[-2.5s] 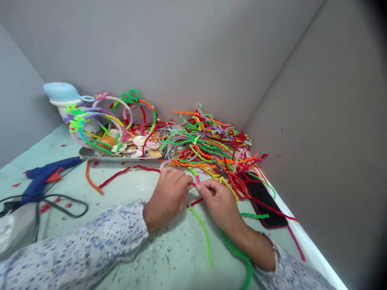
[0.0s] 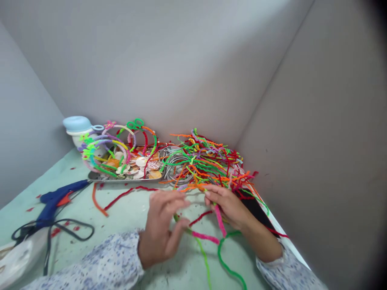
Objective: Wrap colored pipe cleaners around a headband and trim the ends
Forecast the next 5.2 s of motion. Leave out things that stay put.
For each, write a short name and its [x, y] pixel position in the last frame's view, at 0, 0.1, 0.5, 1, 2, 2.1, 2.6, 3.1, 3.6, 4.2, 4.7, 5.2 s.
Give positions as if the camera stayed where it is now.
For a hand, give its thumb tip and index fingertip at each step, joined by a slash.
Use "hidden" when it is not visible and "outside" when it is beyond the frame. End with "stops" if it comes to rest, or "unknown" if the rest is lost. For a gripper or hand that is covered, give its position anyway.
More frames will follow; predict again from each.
multicolored pipe-cleaner-wrapped headband: [197, 188] [188, 180] [184, 177] [192, 168] [190, 166] [189, 166] [189, 167] [191, 170] [195, 172] [188, 165] stops
left hand: [182, 216]/[187, 203] [169, 191]/[168, 180] [168, 182]/[173, 190] [183, 194]/[186, 197] [188, 203]/[187, 201] [190, 208]/[187, 202] [193, 213]/[189, 207] [192, 216]/[190, 214] [198, 228]/[198, 232] [193, 210]/[191, 208] [185, 199]/[186, 203] [187, 203]/[184, 203]
right hand: [205, 194]/[202, 195] [208, 189]/[203, 188] [202, 191]/[201, 185] [207, 189]/[210, 183] [206, 192]/[209, 183] [206, 193]/[209, 183] [206, 195]/[208, 184] [210, 195]/[206, 187] [194, 206]/[188, 199] [202, 197]/[198, 197] stops

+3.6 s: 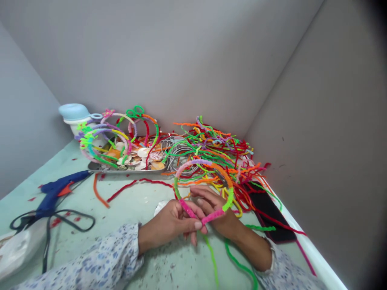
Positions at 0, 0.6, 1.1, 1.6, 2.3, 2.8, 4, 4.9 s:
multicolored pipe-cleaner-wrapped headband: [201, 162] [193, 154] [195, 155] [194, 157] [192, 163] [185, 170] [180, 173] [180, 173]
left hand: [206, 223]/[205, 226] [199, 203]/[197, 200] [190, 191]/[191, 195] [193, 195]/[189, 195] [192, 194]/[188, 195] [191, 195]/[187, 197] [191, 196]/[188, 200] [192, 201]/[193, 202]
right hand: [201, 198]/[193, 191] [209, 189]/[205, 189] [210, 186]/[205, 187] [210, 186]/[206, 187] [210, 186]/[205, 189] [201, 207]/[202, 200] [199, 209]/[197, 198] [201, 209]/[196, 206]

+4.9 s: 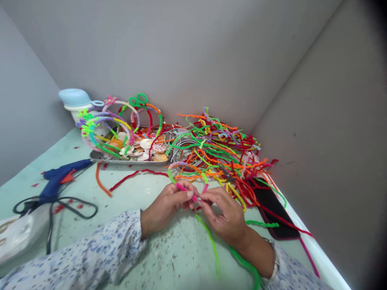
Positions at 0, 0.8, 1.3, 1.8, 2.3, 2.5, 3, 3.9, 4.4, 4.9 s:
multicolored pipe-cleaner-wrapped headband: [183, 164] [186, 146] [177, 162] [176, 146] [184, 152] [189, 153] [206, 158] [209, 161] stops
left hand: [196, 194]/[196, 195] [201, 198]/[198, 196] [198, 195]/[198, 190] [198, 195]/[201, 189] [202, 202]/[202, 198] [203, 201]/[204, 195] [201, 196]/[200, 196] [198, 193]/[197, 196] stops
right hand: [204, 202]/[200, 199] [200, 217]/[194, 215] [201, 206]/[197, 200] [201, 205]/[201, 200] [205, 191]/[202, 190] [208, 186]/[207, 197] [214, 184]/[212, 187] [211, 185]/[211, 189] stops

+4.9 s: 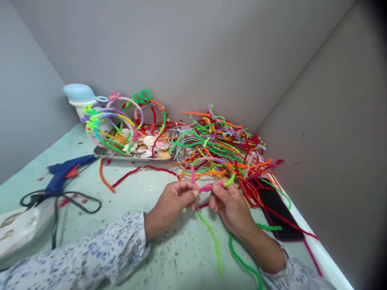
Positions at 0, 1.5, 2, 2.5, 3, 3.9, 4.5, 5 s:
multicolored pipe-cleaner-wrapped headband: [214, 160] [221, 156] [220, 157] [225, 155] [212, 155] [207, 146] [213, 159] [227, 163]
left hand: [202, 192]/[200, 196] [200, 195]/[198, 200] [203, 195]/[201, 199] [192, 176]/[192, 185] [200, 183]/[199, 194] [202, 188]/[200, 189] [208, 208]/[207, 206] [203, 198]/[203, 201]
right hand: [214, 184]/[214, 189] [210, 188]/[209, 192] [213, 188]/[212, 190] [226, 182]/[227, 183] [217, 188]/[217, 190] [219, 184]/[214, 183] [206, 197]/[207, 198] [212, 189]/[213, 192]

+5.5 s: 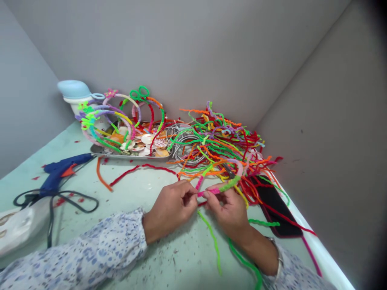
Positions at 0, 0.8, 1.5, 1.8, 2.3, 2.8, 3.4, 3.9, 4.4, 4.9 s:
multicolored pipe-cleaner-wrapped headband: [233, 162] [237, 162] [241, 158] [241, 164] [196, 138] [206, 143] [198, 156] [191, 168] [193, 174] [191, 176]
left hand: [195, 197]/[197, 201] [205, 191]/[201, 204] [205, 200]/[206, 197] [200, 199]/[203, 199] [197, 181]/[194, 186] [199, 190]/[198, 189] [181, 164]/[182, 169] [180, 164]/[179, 174] [185, 171]/[185, 171] [185, 169]/[185, 176]
right hand: [206, 193]/[208, 192] [214, 194]/[214, 193] [212, 195]/[211, 195] [202, 201]/[201, 200] [220, 173]/[222, 171] [222, 173]/[222, 181] [215, 182]/[217, 191] [213, 185]/[209, 195] [210, 185]/[205, 192] [207, 189]/[203, 196]

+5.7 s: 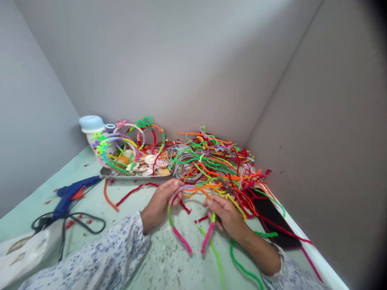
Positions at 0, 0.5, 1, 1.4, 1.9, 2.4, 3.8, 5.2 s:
multicolored pipe-cleaner-wrapped headband: [190, 188] [191, 189] [194, 191] [195, 192] [195, 194] [196, 197] [197, 199] [206, 199]
yellow-handled scissors: [229, 192] [229, 192] [229, 191] [234, 189] [216, 192] [214, 196] [211, 198] [208, 192]
left hand: [182, 183]/[184, 186] [185, 189]/[184, 190] [186, 190]/[188, 186] [186, 190]/[188, 191] [187, 192]/[190, 194] [188, 192]/[191, 195] [187, 192]/[188, 196] [182, 197]/[197, 190]
right hand: [207, 200]/[205, 207] [212, 196]/[212, 201] [232, 199]/[229, 184] [235, 195]/[228, 183] [225, 203]/[214, 186] [225, 201]/[210, 191] [223, 205]/[207, 192] [209, 205]/[208, 199]

